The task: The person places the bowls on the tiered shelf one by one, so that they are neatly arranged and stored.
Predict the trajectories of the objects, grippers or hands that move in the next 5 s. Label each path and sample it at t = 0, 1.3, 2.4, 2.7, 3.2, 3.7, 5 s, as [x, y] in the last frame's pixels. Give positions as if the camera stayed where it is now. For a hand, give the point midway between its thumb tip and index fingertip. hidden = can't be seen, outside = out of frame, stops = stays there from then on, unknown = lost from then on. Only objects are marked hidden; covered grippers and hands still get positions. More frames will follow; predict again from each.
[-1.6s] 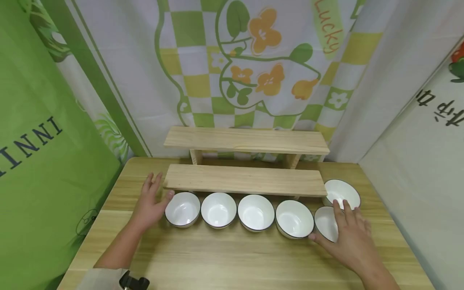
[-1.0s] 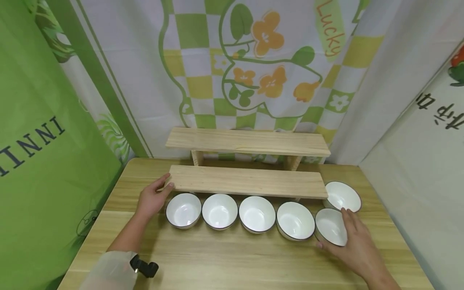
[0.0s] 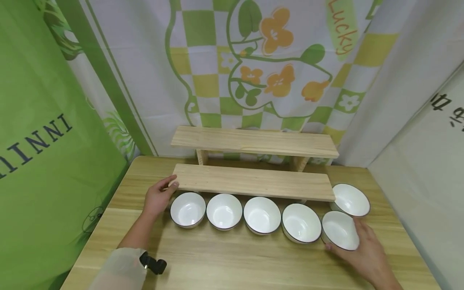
white bowl with dark rim: [340, 231] [343, 219] [321, 193] [313, 187] [296, 181] [285, 175] [251, 162]
right hand: [344, 229] [346, 216] [323, 190] [314, 184] [298, 178] [287, 172] [254, 161]

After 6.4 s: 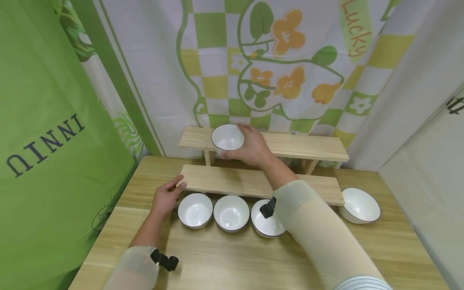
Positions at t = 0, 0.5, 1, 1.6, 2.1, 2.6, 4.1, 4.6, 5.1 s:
white bowl with dark rim: [228, 139] [223, 133] stops
right hand: [233, 138] [228, 132] [226, 129] [234, 129] [246, 131] [254, 135] [293, 162] [306, 175] [324, 186]

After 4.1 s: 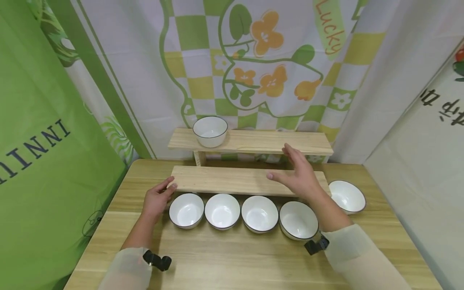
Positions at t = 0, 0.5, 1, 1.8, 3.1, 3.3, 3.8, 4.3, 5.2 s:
white bowl with dark rim: [347, 197] [347, 197] [347, 197] [347, 197] [345, 197] [344, 197] [345, 197] [352, 197] [352, 188]
right hand: [279, 158] [293, 170] [311, 180] [332, 190] [349, 195] [349, 196] [350, 195] [359, 195] [359, 186]

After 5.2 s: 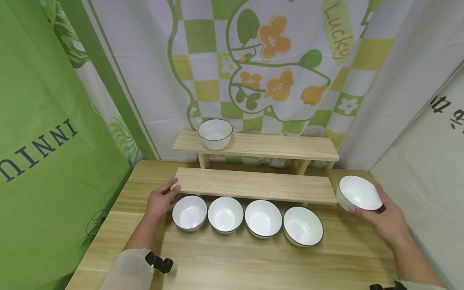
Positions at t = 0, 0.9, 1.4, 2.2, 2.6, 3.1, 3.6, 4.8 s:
white bowl with dark rim: [359, 195] [343, 185] [329, 179] [307, 169] [299, 161] [288, 154] [277, 152] [258, 141]
right hand: [366, 193] [347, 184] [336, 178] [315, 168] [307, 160] [295, 153] [282, 149] [265, 139]

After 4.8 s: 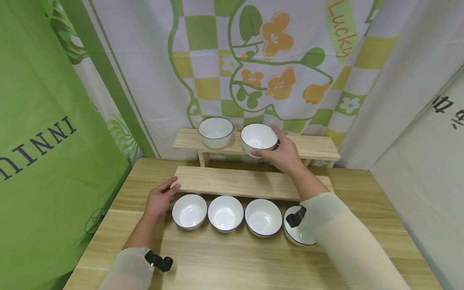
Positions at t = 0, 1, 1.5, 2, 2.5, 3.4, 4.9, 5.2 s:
white bowl with dark rim: [259, 139] [251, 133] stops
right hand: [265, 138] [259, 131] [261, 132] [267, 135] [275, 143] [283, 162] [297, 193] [300, 198]

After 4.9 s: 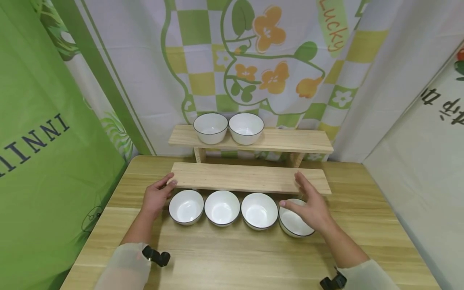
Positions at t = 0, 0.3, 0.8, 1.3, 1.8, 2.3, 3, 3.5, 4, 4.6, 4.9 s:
white bowl with dark rim: [297, 219] [297, 219] [297, 219] [297, 219] [297, 219] [299, 217] [300, 218] [303, 217] [304, 208] [302, 196] [302, 188]
right hand: [292, 186] [295, 190] [299, 199] [302, 207] [303, 213] [303, 216] [305, 216] [308, 216] [310, 207] [308, 195] [309, 187]

